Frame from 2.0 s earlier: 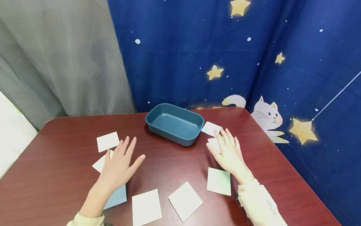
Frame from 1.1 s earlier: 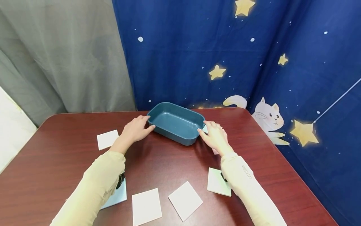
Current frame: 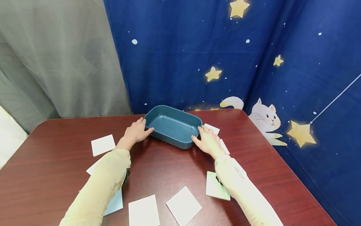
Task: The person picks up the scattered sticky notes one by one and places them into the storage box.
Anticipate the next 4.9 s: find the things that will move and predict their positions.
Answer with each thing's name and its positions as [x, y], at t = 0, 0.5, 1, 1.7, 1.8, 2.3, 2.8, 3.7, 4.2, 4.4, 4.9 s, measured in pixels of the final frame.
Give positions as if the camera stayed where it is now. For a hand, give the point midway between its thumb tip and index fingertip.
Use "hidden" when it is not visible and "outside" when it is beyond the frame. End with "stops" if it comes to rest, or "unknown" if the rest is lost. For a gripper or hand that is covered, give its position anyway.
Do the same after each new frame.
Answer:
teal plastic storage box: [173, 127] [170, 129] [168, 133] [167, 140] [167, 142] [168, 148] stops
left hand: [145, 123] [141, 131] [140, 143] [140, 160] [139, 162] [139, 171] [139, 171] [141, 145] stops
right hand: [192, 131] [192, 131] [193, 132] [194, 136] [194, 137] [195, 142] [196, 143] [202, 133] [207, 128] [208, 127] [208, 125]

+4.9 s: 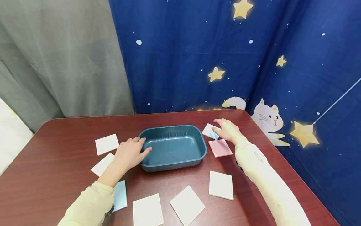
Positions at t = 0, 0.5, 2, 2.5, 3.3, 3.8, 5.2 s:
right hand: [211, 125] [209, 126] [208, 131] [208, 130] [208, 129] [208, 125] [207, 118]

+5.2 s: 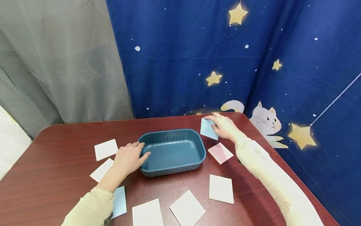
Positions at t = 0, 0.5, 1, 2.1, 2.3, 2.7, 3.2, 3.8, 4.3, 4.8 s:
light blue sticky note pad: [209, 129] [206, 127] [201, 126] [187, 137] [185, 140] [183, 143] [183, 148] [183, 151] stops
right hand: [205, 122] [201, 119] [196, 118] [180, 130] [179, 133] [177, 137] [176, 141] [175, 143] [177, 144] [178, 144]

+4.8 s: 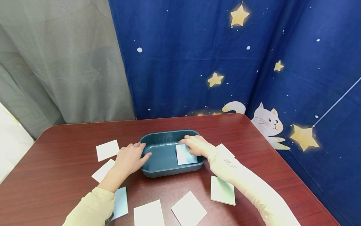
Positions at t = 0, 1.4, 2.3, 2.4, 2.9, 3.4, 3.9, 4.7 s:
right hand: [180, 145] [179, 146] [181, 144] [180, 144] [182, 142] [185, 141] [188, 139] [195, 136]

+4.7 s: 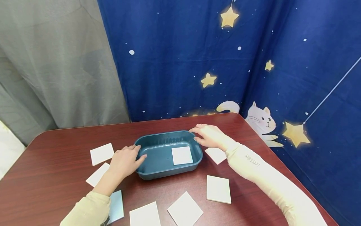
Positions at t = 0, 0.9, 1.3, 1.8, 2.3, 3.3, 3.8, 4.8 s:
right hand: [189, 136] [197, 132] [202, 132] [205, 134] [207, 136] [210, 142] [211, 146] [212, 150]

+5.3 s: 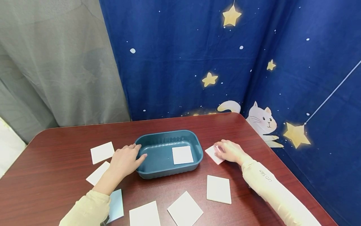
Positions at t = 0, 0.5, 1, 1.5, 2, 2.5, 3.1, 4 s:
right hand: [212, 150] [212, 151] [211, 151] [211, 151] [211, 151] [210, 149] [211, 144] [212, 140]

